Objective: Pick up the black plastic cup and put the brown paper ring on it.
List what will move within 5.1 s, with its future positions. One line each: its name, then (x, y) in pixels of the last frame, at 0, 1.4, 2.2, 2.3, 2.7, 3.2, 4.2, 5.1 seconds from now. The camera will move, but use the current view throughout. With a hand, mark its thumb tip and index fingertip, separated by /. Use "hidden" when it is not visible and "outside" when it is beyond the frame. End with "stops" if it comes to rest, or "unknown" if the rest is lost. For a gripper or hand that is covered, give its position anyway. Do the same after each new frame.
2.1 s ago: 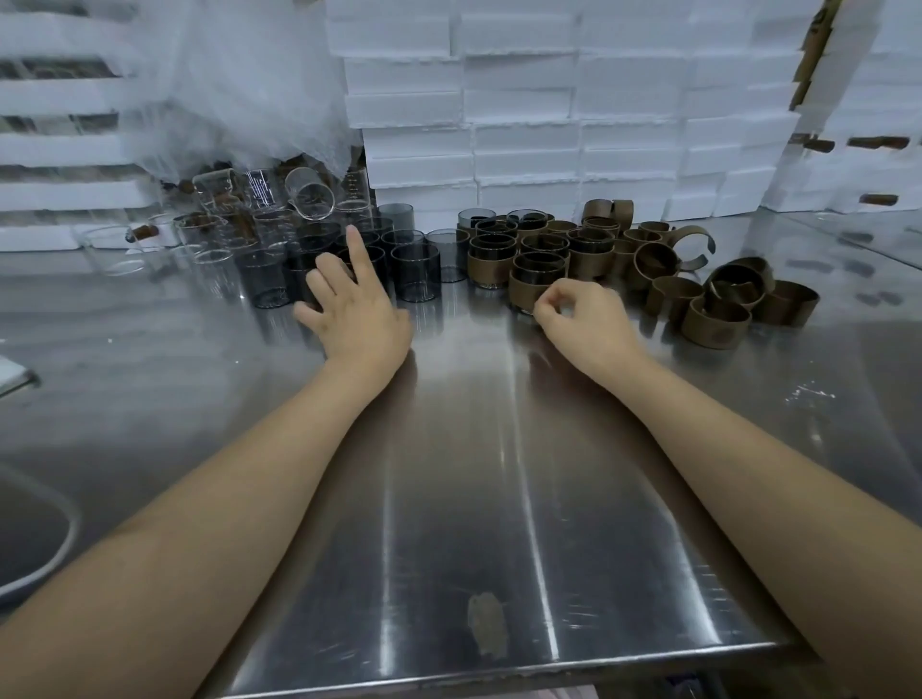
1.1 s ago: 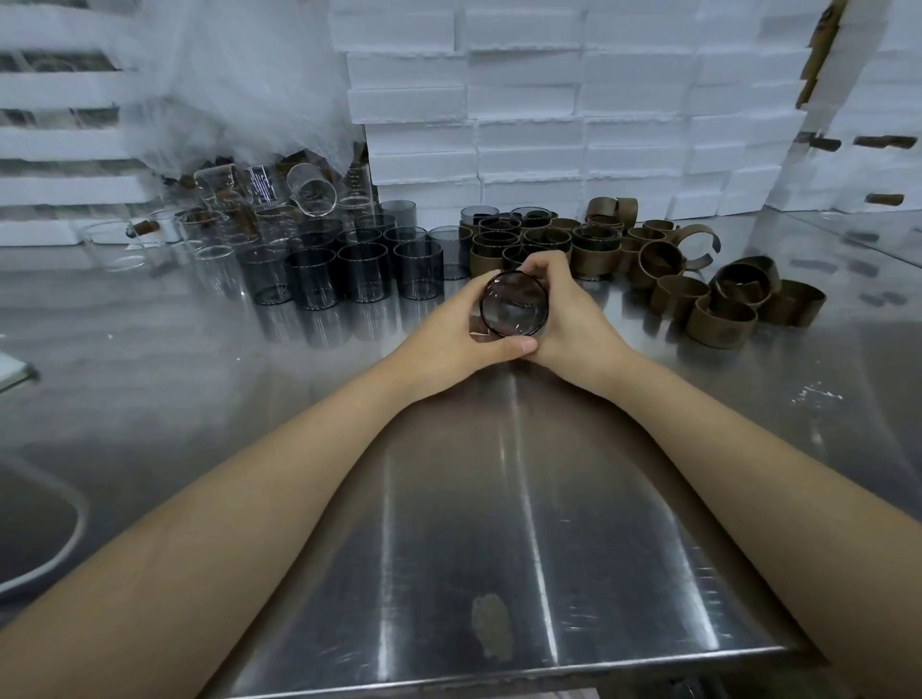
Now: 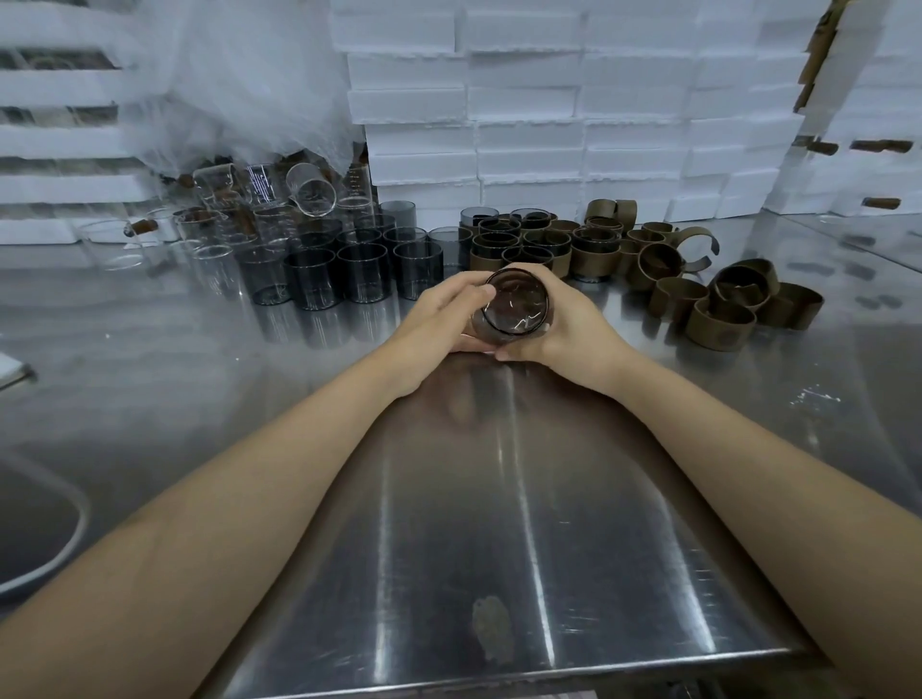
black translucent plastic cup: (514, 303) (523, 298) (508, 299) (508, 299) (507, 301) (496, 307) (487, 308) (538, 299)
left hand: (487, 291)/(508, 283) (490, 294)/(512, 267) (526, 333)/(521, 266) (525, 334)/(520, 268) (517, 308)/(521, 267) (467, 254)/(508, 271) (511, 278)/(514, 283) (522, 288)/(537, 280)
right hand: (497, 359)/(496, 278) (511, 356)/(503, 282) (517, 267)/(463, 307) (518, 269)/(463, 308) (516, 269)/(462, 310) (512, 274)/(474, 323) (503, 286)/(467, 329) (495, 323)/(512, 295)

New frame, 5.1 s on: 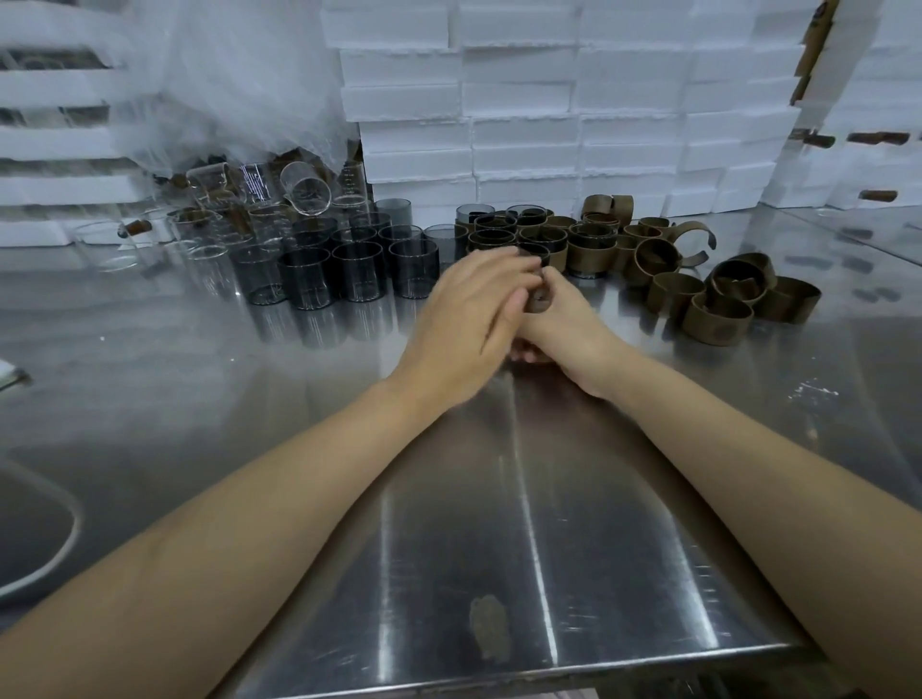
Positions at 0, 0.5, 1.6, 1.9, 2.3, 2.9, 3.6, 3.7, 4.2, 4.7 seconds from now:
black translucent plastic cup: (534, 295) (500, 302) (459, 292) (489, 293) (474, 280) (472, 283) (474, 283) (482, 284) (509, 299) (508, 299)
brown paper ring: (674, 294) (674, 294) (674, 294) (674, 294) (674, 294) (562, 299) (546, 291) (537, 279) (524, 272) (516, 281)
left hand: (518, 284)/(533, 277) (517, 287)/(459, 224) (470, 252)/(487, 278) (485, 263)/(495, 275) (441, 245)/(492, 273) (493, 275)/(484, 282) (483, 272)/(479, 259) (484, 275)/(479, 256) (503, 261)/(514, 266) (500, 311)/(503, 273)
right hand: (491, 320)/(509, 291) (480, 345)/(505, 304) (504, 344)/(471, 249) (500, 334)/(508, 226) (528, 339)/(504, 310) (587, 279)/(575, 253) (562, 285)/(543, 289) (557, 272)/(552, 281) (544, 275)/(575, 295) (535, 284)/(566, 307)

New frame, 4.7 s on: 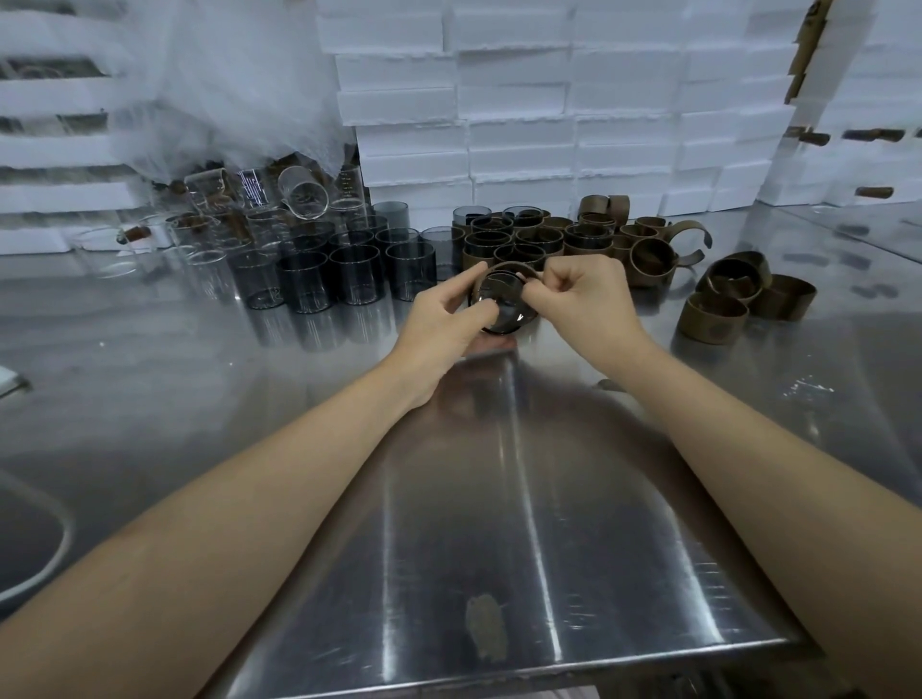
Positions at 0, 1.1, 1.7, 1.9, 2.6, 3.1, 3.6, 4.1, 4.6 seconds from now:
black translucent plastic cup: (504, 300) (506, 291) (524, 294) (517, 295) (506, 280) (507, 291) (505, 309) stops
brown paper ring: (510, 282) (509, 275) (514, 265) (514, 268) (505, 272) (506, 286) (505, 312) (502, 320) (501, 318)
left hand: (496, 312)/(499, 274) (493, 301)/(502, 266) (492, 269)/(521, 287) (499, 266)/(519, 282) (481, 263)/(498, 280) (471, 325)/(481, 261) (473, 340)/(501, 278) (465, 340)/(505, 288) (465, 339)/(502, 291)
right hand: (530, 285)/(562, 308) (515, 271)/(524, 285) (545, 243)/(505, 266) (541, 236)/(492, 269) (534, 249)/(497, 256) (512, 338)/(514, 258) (524, 348)/(509, 290) (538, 344)/(508, 288) (541, 343)/(509, 289)

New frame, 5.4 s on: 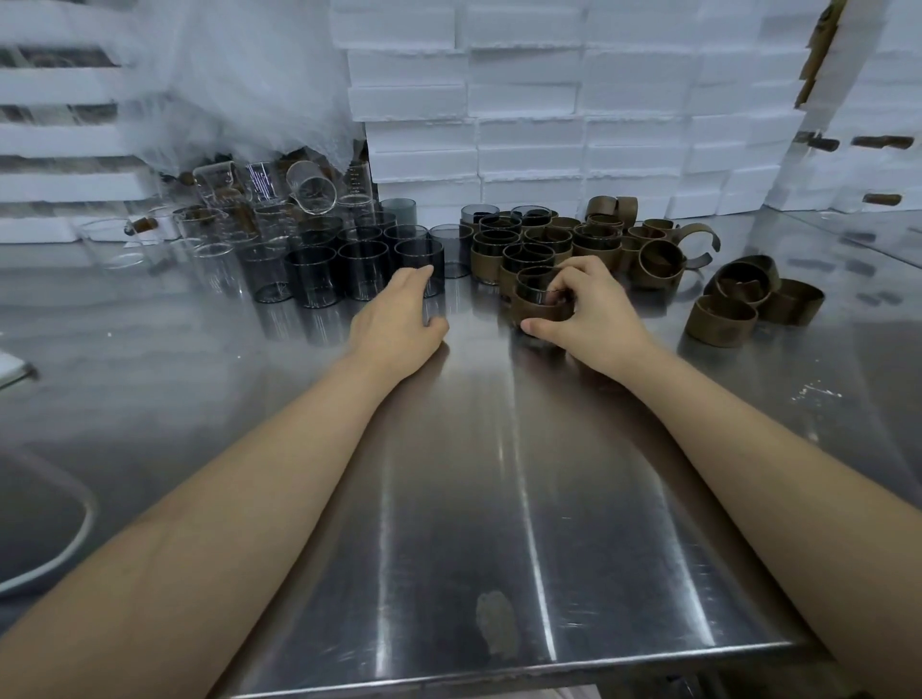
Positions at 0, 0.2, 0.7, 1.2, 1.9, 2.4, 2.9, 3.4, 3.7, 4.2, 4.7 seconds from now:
black translucent plastic cup: (540, 297) (564, 292) (573, 278) (580, 267) stops
brown paper ring: (539, 307) (561, 302) (568, 289) (588, 282) stops
black translucent plastic cup: (421, 262) (421, 262) (415, 285) (521, 309) (529, 289) (531, 290) (515, 305) (502, 317) (503, 316) (520, 295) (528, 292)
left hand: (435, 313)/(427, 258) (434, 316)/(417, 263) (441, 309)/(422, 257) (520, 321)/(497, 310) (519, 315)/(529, 286) (500, 294)/(529, 289) (497, 272)/(499, 287) (514, 279)/(496, 286) (522, 298)/(495, 284) (533, 327)/(510, 287) (495, 290)/(526, 278)
right hand: (524, 324)/(549, 307) (549, 312)/(569, 290) (579, 301)/(589, 274) (498, 352)/(508, 281) (498, 337)/(514, 266) (512, 343)/(517, 269) (510, 342)/(494, 273) (495, 329)/(472, 274) (507, 329)/(474, 277) (513, 343)/(499, 278) (517, 349)/(509, 277)

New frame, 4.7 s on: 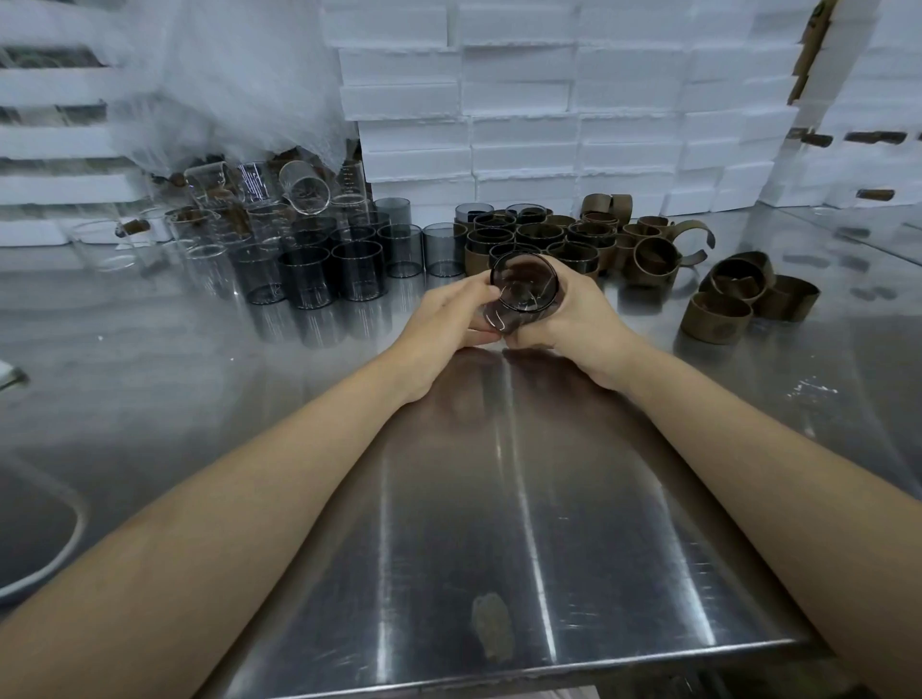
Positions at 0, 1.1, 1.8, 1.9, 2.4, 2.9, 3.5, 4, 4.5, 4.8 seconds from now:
black translucent plastic cup: (521, 291) (493, 292) (478, 293) (478, 293) (492, 283) (503, 286) (513, 293) (513, 284) (504, 280) (473, 285)
left hand: (490, 289)/(521, 277) (462, 245)/(506, 266) (503, 266)/(503, 267) (490, 258)/(499, 262) (518, 286)/(504, 251) (472, 251)/(503, 250) (533, 308)/(485, 212) (544, 278)/(510, 251) (544, 318)/(494, 260) (515, 307)/(468, 280)
right hand: (512, 348)/(504, 276) (508, 255)/(469, 325) (507, 265)/(465, 314) (504, 265)/(466, 319) (508, 259)/(464, 330) (481, 310)/(470, 318) (505, 325)/(523, 298) (523, 349)/(514, 282) (542, 313)/(520, 325) (507, 336)/(469, 252)

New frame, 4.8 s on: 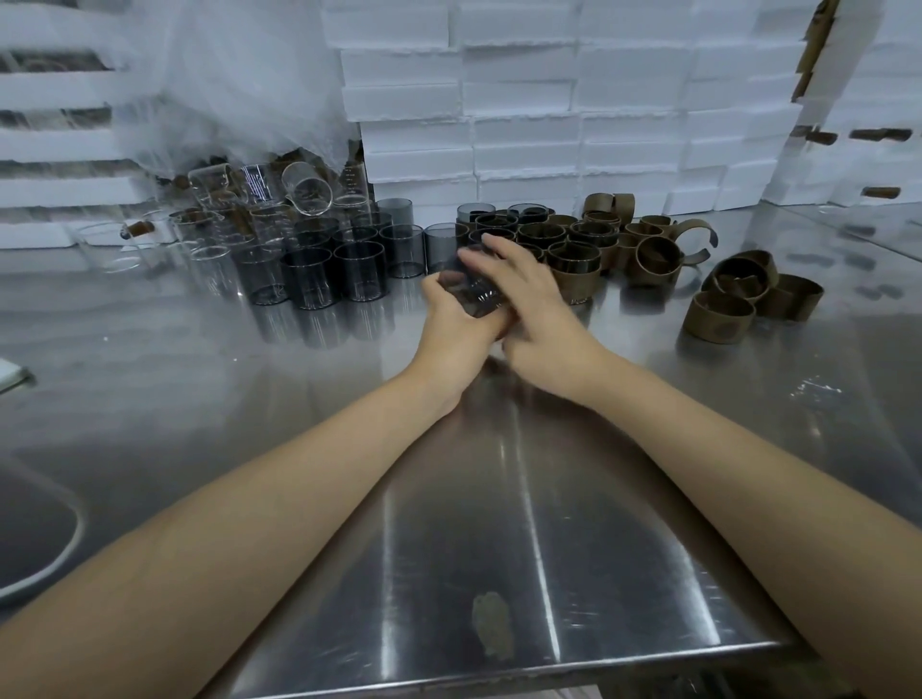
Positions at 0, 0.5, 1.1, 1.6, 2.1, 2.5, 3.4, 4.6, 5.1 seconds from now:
black translucent plastic cup: (474, 285) (489, 277) (501, 290) (510, 294) (494, 282) (505, 305) (520, 298) (525, 292) (518, 289)
brown paper ring: (717, 317) (717, 317) (628, 316) (560, 314) (563, 300) (528, 279) (527, 281) (527, 275) (521, 271)
left hand: (516, 308)/(470, 280) (520, 307)/(476, 262) (491, 275)/(506, 273) (493, 282)/(516, 282) (478, 273)/(494, 263) (501, 285)/(498, 258) (517, 312)/(517, 267) (514, 287)/(515, 276) (497, 255)/(514, 274)
right hand: (509, 337)/(470, 253) (526, 331)/(495, 307) (600, 289)/(596, 266) (573, 302)/(559, 287) (580, 290)/(578, 294) (550, 273)/(564, 310) (551, 281)/(582, 310) (541, 260)/(517, 273) (547, 237)/(500, 259)

